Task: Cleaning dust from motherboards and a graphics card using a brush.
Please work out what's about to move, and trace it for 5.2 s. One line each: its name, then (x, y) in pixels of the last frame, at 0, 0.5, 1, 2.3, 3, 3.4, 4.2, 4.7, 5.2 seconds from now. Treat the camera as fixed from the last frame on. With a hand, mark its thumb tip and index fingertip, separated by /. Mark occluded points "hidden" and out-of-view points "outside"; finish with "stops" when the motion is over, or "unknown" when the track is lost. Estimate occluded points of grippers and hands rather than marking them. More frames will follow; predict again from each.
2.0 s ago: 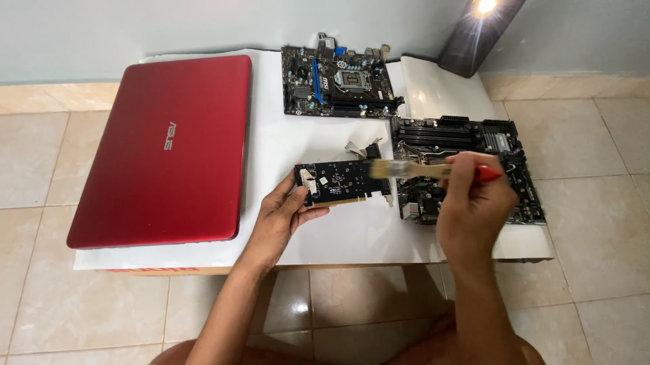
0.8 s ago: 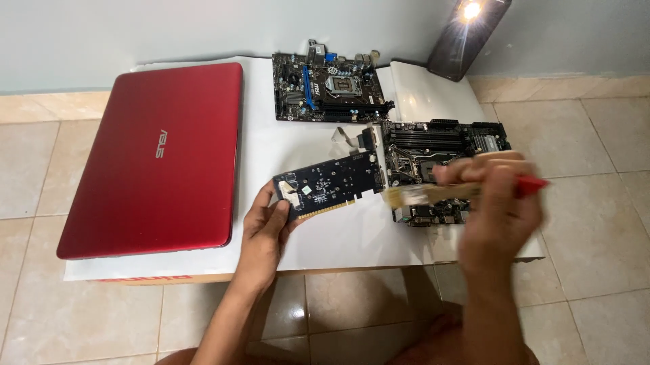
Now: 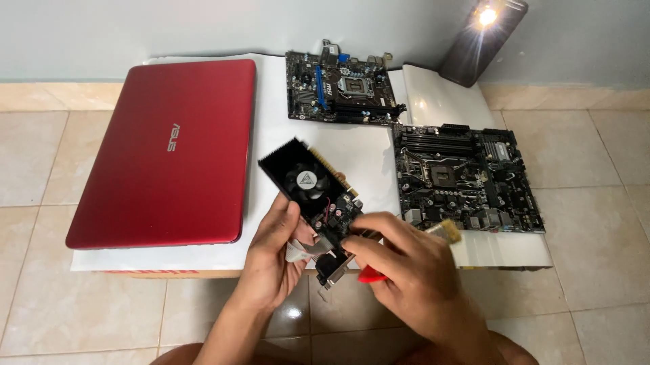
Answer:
small black graphics card with fan: (319, 203) (333, 205) (326, 205) (336, 189) (330, 192) (336, 196) (340, 199) stops
wooden paintbrush with red handle tip: (408, 253) (388, 245) (390, 253) (396, 239) (380, 238) (396, 225) stops
left hand: (295, 206)/(318, 180) (323, 229)/(335, 196) (331, 224)/(328, 203) (334, 215)/(327, 179) (337, 220)/(318, 183) (340, 223)/(324, 183) (347, 226)/(326, 184) stops
right hand: (368, 265)/(347, 244) (359, 227)/(353, 199) (352, 239)/(358, 221) (365, 213)/(369, 209) (347, 222)/(350, 213) (354, 221)/(365, 185) (353, 224)/(367, 190) (356, 225)/(368, 193) (356, 227)/(373, 195)

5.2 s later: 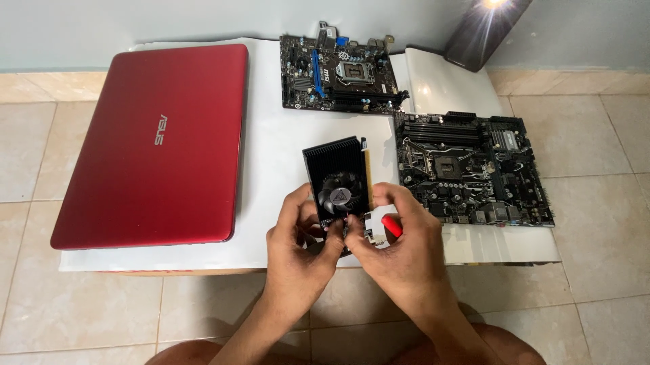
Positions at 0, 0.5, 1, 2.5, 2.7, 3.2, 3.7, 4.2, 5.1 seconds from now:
small black graphics card with fan: (340, 199) (336, 199) (344, 204) (363, 187) (367, 183) (358, 172) (360, 194) (360, 189) (358, 202)
wooden paintbrush with red handle tip: (394, 226) (403, 226) (413, 223) (421, 230) (422, 229) (445, 220) (389, 243) (389, 240) (437, 215)
left hand: (342, 229)/(323, 183) (338, 231)/(323, 181) (333, 236)/(329, 181) (343, 236)/(337, 207) (341, 229)/(333, 204) (317, 216)/(321, 210) (334, 229)/(343, 215) (330, 226)/(333, 231) (292, 202)/(318, 187)
right hand: (353, 226)/(371, 192) (360, 224)/(367, 198) (365, 226)/(361, 201) (383, 214)/(390, 183) (384, 211)/(389, 185) (399, 200)/(417, 173) (360, 222)/(355, 196) (358, 223)/(354, 201) (400, 198)/(428, 155)

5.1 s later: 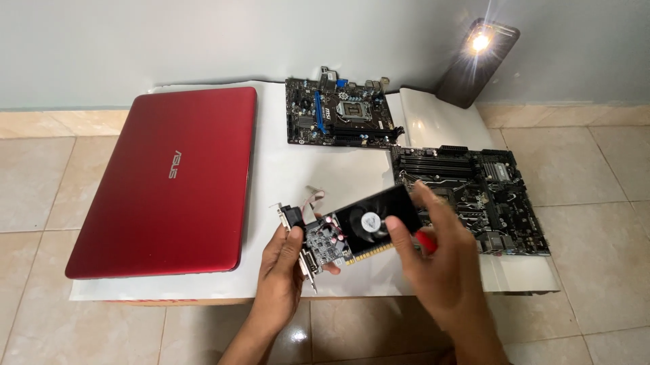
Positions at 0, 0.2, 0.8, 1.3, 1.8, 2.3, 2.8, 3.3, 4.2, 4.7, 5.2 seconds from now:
small black graphics card with fan: (355, 230) (360, 233) (321, 240) (319, 237) (323, 235) (326, 231) (337, 230) (327, 227) (328, 216) stops
wooden paintbrush with red handle tip: (428, 241) (445, 242) (400, 281) (385, 279) (397, 285) (390, 264) (420, 268) (407, 274) (401, 272) (408, 271) (474, 278)
left hand: (294, 231)/(318, 216) (307, 235)/(321, 212) (305, 240)/(317, 210) (329, 269)/(321, 211) (337, 267)/(333, 239) (339, 255)/(323, 215) (346, 255)/(322, 214) (274, 226)/(332, 226) (301, 211)/(332, 202) (301, 219)/(316, 201) (297, 214)/(325, 202)
right hand: (394, 225)/(417, 186) (401, 234)/(405, 211) (373, 281)/(367, 261) (341, 298)/(338, 235) (355, 276)/(354, 267) (354, 251)/(350, 237) (378, 250)/(371, 239) (357, 279)/(346, 242) (357, 254)/(356, 229) (363, 252)/(362, 226) (497, 259)/(463, 254)

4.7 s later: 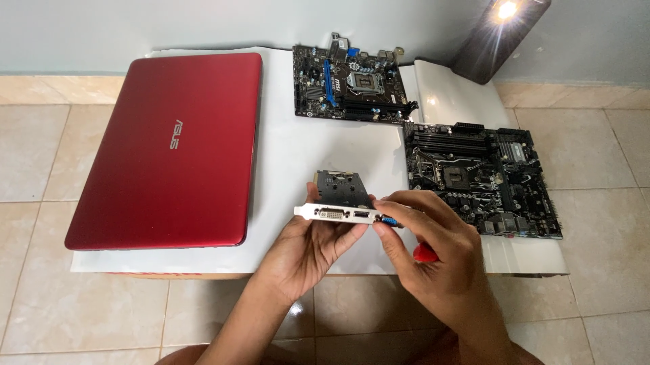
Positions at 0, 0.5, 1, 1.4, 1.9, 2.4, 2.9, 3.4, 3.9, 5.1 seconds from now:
small black graphics card with fan: (342, 198) (339, 193) (335, 191) (335, 191) (357, 201) (373, 196) (378, 212) (338, 191) (388, 211) (354, 197)
wooden paintbrush with red handle tip: (427, 253) (504, 263) (468, 272) (458, 261) (419, 247) (451, 243) (448, 240) (462, 222) (473, 209) (444, 184)
left hand: (309, 197)/(325, 178) (307, 191)/(335, 179) (301, 188)/(332, 178) (302, 189)/(334, 183) (340, 219)/(353, 177) (382, 262)/(367, 188) (394, 265)/(360, 198) (350, 224)/(320, 176) (362, 251)/(381, 185) (342, 229)/(348, 182)
right hand: (377, 233)/(378, 205) (531, 243)/(492, 238) (518, 302)/(493, 271) (487, 262)/(471, 256) (399, 234)/(396, 206) (418, 225)/(398, 209) (406, 229)/(423, 242) (420, 216)/(422, 184) (443, 206)/(452, 175) (397, 169)/(393, 166)

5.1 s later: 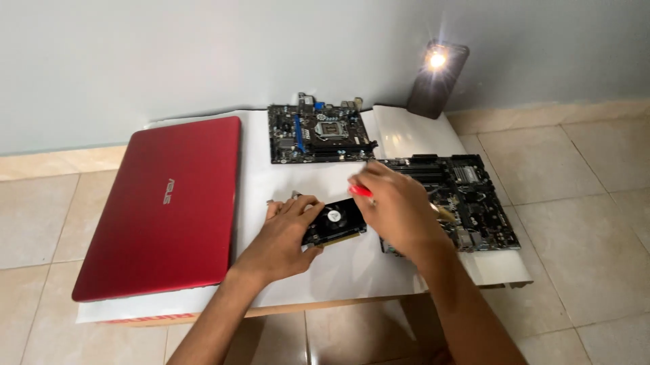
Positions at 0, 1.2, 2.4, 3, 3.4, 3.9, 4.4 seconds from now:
small black graphics card with fan: (327, 222) (324, 220) (330, 217) (329, 214) (329, 202) (315, 166) (306, 132)
wooden paintbrush with red handle tip: (398, 202) (352, 153) (378, 119) (375, 114) (383, 130) (418, 101) (456, 112)
MSI motherboard with blue slot: (319, 133) (319, 133) (319, 135) (314, 131) (311, 124) (336, 69) (374, 70)
left hand: (318, 251)/(320, 208) (329, 247)/(322, 207) (331, 244)/(321, 204) (329, 239)/(325, 205) (329, 222)/(329, 193) (311, 183)/(310, 157) (299, 145)/(302, 124)
right hand: (357, 193)/(353, 190) (319, 169)/(323, 148) (365, 130)/(379, 120) (361, 118)/(376, 129) (355, 105)/(360, 105) (403, 62)/(405, 65) (449, 70)/(441, 70)

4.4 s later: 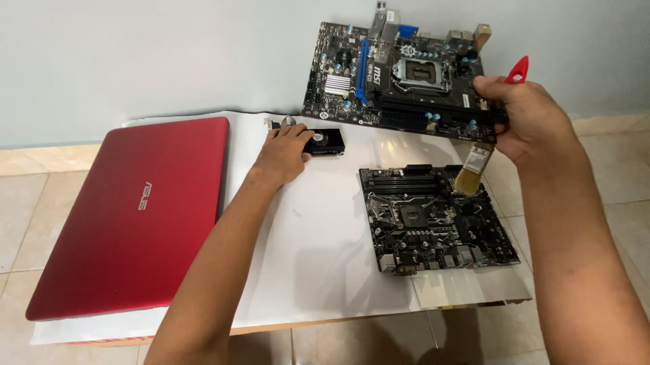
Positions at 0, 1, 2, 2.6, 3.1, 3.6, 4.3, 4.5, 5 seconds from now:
wooden paintbrush with red handle tip: (490, 132) (474, 264) (496, 269) (487, 274) (456, 260) (450, 257) (449, 251) (462, 258) (407, 314)
MSI motherboard with blue slot: (400, 81) (288, 267) (303, 268) (295, 262) (299, 263) (308, 261) (314, 263) (325, 259) (315, 266)
large black ASUS motherboard: (435, 217) (435, 217) (460, 233) (464, 240) (465, 239) (470, 241) (471, 242) (479, 246) (466, 257)
left hand: (305, 155)/(309, 132) (214, 294)/(225, 282) (230, 292)/(241, 287) (226, 290)/(237, 275) (230, 289)/(242, 273) (240, 282)/(254, 267) (250, 282)/(264, 261) (263, 280)/(254, 260) (267, 281)/(282, 266)
right hand: (485, 84)/(474, 82) (446, 262)/(446, 243) (475, 290)/(476, 270) (452, 281)/(461, 262) (424, 260)/(441, 252) (407, 230)/(427, 240) (409, 226)/(427, 233) (407, 226)/(439, 244) (331, 353)/(332, 285)

